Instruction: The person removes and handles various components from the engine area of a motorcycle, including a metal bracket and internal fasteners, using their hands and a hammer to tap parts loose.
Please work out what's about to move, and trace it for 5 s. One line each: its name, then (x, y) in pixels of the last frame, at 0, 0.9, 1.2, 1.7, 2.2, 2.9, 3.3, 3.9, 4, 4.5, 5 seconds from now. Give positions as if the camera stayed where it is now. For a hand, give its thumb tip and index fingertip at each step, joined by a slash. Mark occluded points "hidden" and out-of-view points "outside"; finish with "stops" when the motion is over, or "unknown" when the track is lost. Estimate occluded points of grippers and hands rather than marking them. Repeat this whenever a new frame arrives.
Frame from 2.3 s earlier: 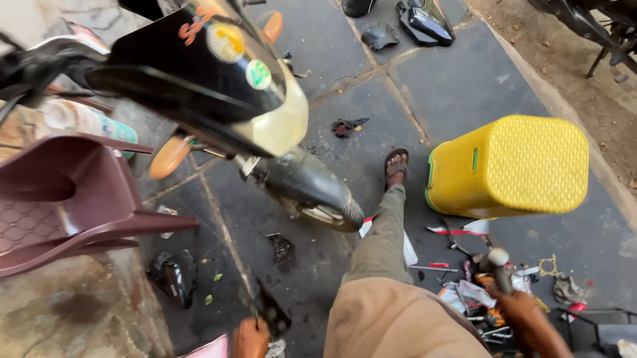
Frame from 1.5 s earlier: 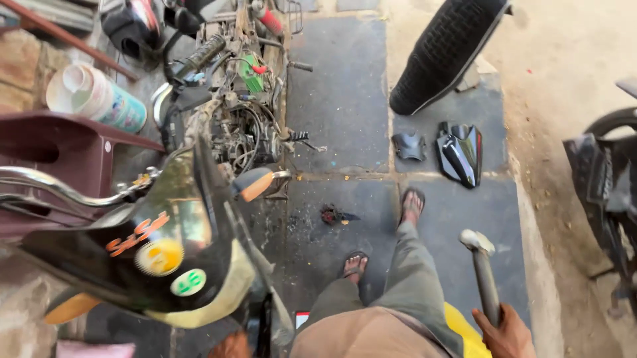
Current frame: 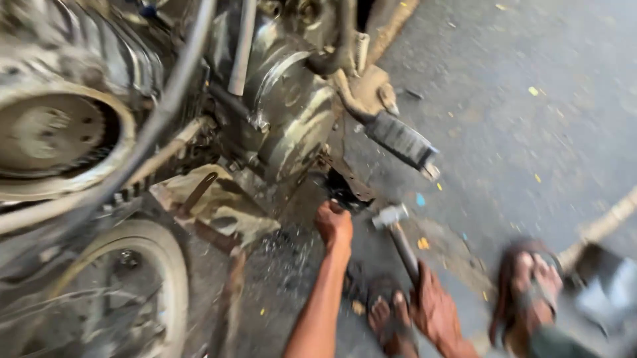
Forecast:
steel-headed hammer: (402, 249) (433, 272) stops
black metal mounting bracket: (348, 186) (367, 208) (371, 213) (386, 207) (349, 211) (263, 249) (235, 228) (242, 213) (245, 205) (249, 201) (240, 212)
left hand: (336, 202)/(339, 209) (350, 221)/(346, 214) (354, 263)/(346, 266) (285, 245)/(283, 234) (320, 249)/(298, 206) (261, 278)/(227, 238) (235, 241)/(192, 219) (246, 221)/(209, 198) (254, 212)/(216, 188) (259, 203)/(215, 185) (245, 222)/(206, 198)
right hand: (401, 295)/(422, 260) (375, 226)/(371, 226) (368, 232)/(368, 225) (363, 233)/(370, 223) (325, 235)/(328, 220) (333, 234)/(330, 244) (350, 244)/(334, 226) (336, 231)/(329, 233) (337, 223)/(330, 225) (331, 231)/(321, 232) (331, 231)/(328, 226)

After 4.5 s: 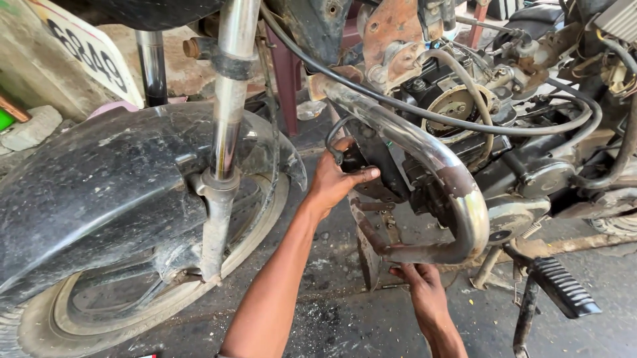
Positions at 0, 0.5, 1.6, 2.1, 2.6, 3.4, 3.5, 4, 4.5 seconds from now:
black metal mounting bracket: (368, 171) (359, 169) (365, 172) (371, 173) (360, 170) (385, 176) (390, 177) (393, 180) (383, 181)
left hand: (377, 175)/(354, 141) (359, 176)/(344, 141) (343, 169)/(340, 137) (334, 172)/(339, 137) (332, 166)/(332, 150) (383, 170)/(365, 141) (388, 174)/(374, 145) (392, 178)/(380, 145) (380, 174)/(368, 147)
right hand: (404, 260)/(392, 255) (401, 263)/(399, 258) (428, 246)/(415, 243) (419, 210)/(378, 228) (364, 248)/(372, 220) (407, 259)/(391, 268) (396, 260)/(386, 270) (418, 282)/(418, 277) (426, 285)/(423, 284)

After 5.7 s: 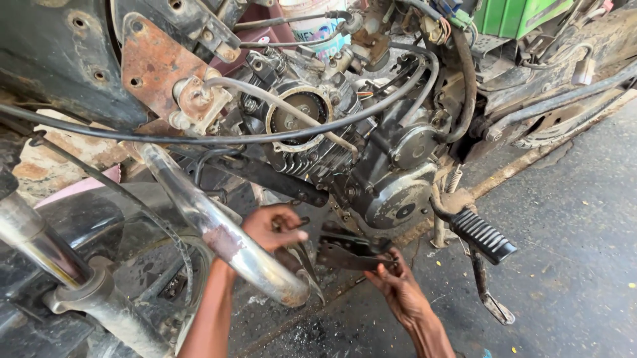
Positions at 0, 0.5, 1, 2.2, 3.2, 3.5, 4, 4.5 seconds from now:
black metal mounting bracket: (355, 251) (351, 242) (328, 220) (301, 205) (304, 202) (307, 201) stops
left hand: (302, 239)/(296, 228) (266, 200)/(266, 197) (265, 201)/(267, 194) (297, 210)/(282, 197) (294, 203)/(280, 199) (295, 199)/(286, 191) (295, 202)/(275, 193) (296, 204)/(286, 189)
right hand: (377, 270)/(384, 246) (375, 253)/(378, 238) (351, 238)/(355, 229) (323, 223)/(322, 216) (352, 238)/(349, 247) (388, 282)/(389, 263) (492, 260)/(495, 244) (478, 285)/(450, 289)

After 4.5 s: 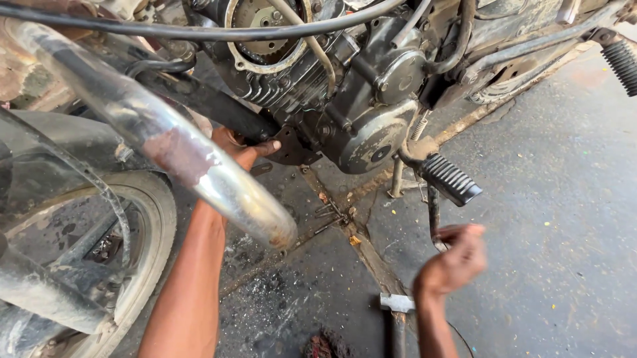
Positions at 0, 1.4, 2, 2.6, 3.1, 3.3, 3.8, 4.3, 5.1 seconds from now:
black metal mounting bracket: (291, 147) (279, 153) (290, 146) (296, 139) (296, 138) stops
long steel bolt: (326, 226) (326, 226) (326, 226) (326, 226) (326, 226) (326, 226) (326, 226) (326, 226) (354, 186)
left hand: (278, 144)/(264, 126) (264, 148)/(255, 140) (271, 141)/(263, 130) (280, 137)/(271, 124) (278, 136)/(270, 123) (277, 137)/(269, 128) (279, 137)/(265, 121) stops
right hand: (477, 227)/(444, 232) (307, 188)/(308, 167) (413, 208)/(421, 196) (455, 194)/(486, 186) (369, 231)/(370, 201) (353, 220)/(355, 212) (358, 212)/(357, 207) (345, 206)/(347, 203) (355, 173)/(357, 173)

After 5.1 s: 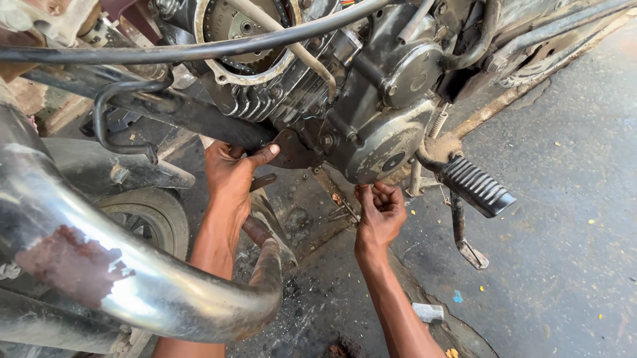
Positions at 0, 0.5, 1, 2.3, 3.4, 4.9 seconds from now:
long steel bolt: (370, 191) (329, 186) (336, 182) (328, 172) hidden (309, 181)
left hand: (275, 152)/(258, 136) (275, 150)/(259, 131) (274, 151)/(261, 136) (272, 152)/(252, 147) (272, 153)/(261, 140) (270, 150)/(260, 145)
right hand: (368, 184)/(371, 184) (333, 208)/(335, 211) (344, 192)/(346, 197) (329, 179)/(332, 181) (376, 205)/(376, 213) (319, 199)/(322, 188)

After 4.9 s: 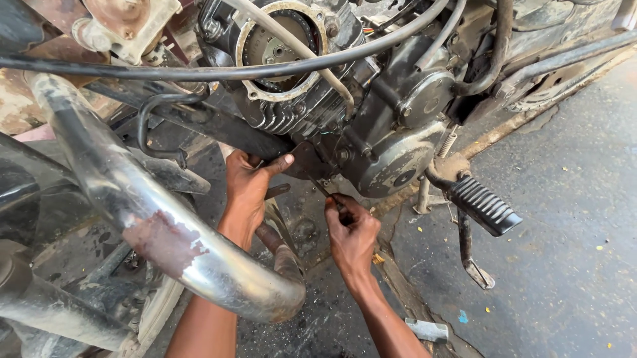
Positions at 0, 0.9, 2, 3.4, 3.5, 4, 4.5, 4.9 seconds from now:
long steel bolt: (323, 191) (314, 185) (319, 166) (324, 156) stops
left hand: (292, 160)/(283, 155) (293, 160)/(277, 152) (292, 158)/(278, 155) (293, 160)/(278, 140) (295, 162)/(276, 132) (301, 161)/(277, 125) (300, 161)/(280, 137) (215, 171)/(213, 159)
right hand: (334, 207)/(336, 197) (312, 188)/(309, 185) (325, 186)/(322, 190) (325, 186)/(312, 204) (341, 219)/(335, 218) (360, 234)/(347, 214) (358, 222)/(347, 210) (362, 222)/(358, 225)

